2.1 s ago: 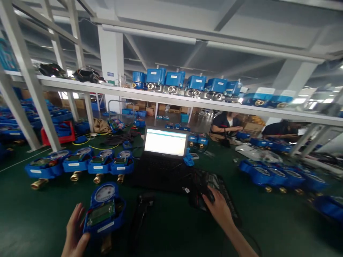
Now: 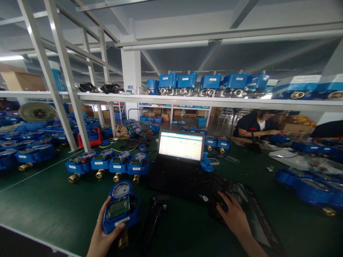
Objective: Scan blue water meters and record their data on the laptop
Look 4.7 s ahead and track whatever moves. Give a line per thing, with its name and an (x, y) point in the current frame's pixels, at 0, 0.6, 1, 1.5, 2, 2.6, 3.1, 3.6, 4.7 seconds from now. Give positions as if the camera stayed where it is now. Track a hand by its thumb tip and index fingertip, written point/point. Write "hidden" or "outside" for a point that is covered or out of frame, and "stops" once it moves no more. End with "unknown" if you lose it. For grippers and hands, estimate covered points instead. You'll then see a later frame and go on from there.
black handheld barcode scanner: (155, 213) (155, 213) (155, 213) (154, 230) (153, 249) (173, 212) stops
black computer mouse: (222, 203) (228, 210) (228, 210) (228, 210) (228, 210) (219, 198) (221, 202) stops
left hand: (122, 217)/(110, 198) (123, 217)/(110, 198) (123, 220)/(111, 198) (125, 224)/(111, 198) (125, 224)/(111, 198) (124, 221)/(110, 197) stops
right hand: (219, 202)/(218, 192) (184, 216)/(179, 201) (147, 228)/(150, 214) unknown

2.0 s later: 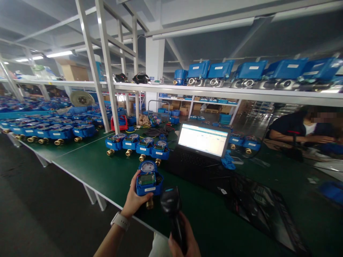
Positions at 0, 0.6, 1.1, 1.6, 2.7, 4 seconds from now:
black handheld barcode scanner: (174, 213) (191, 193) stops
black computer mouse: (250, 205) (240, 192) (241, 197) stops
right hand: (170, 233)/(174, 209) (233, 192)/(238, 183) (238, 197)/(239, 188) stops

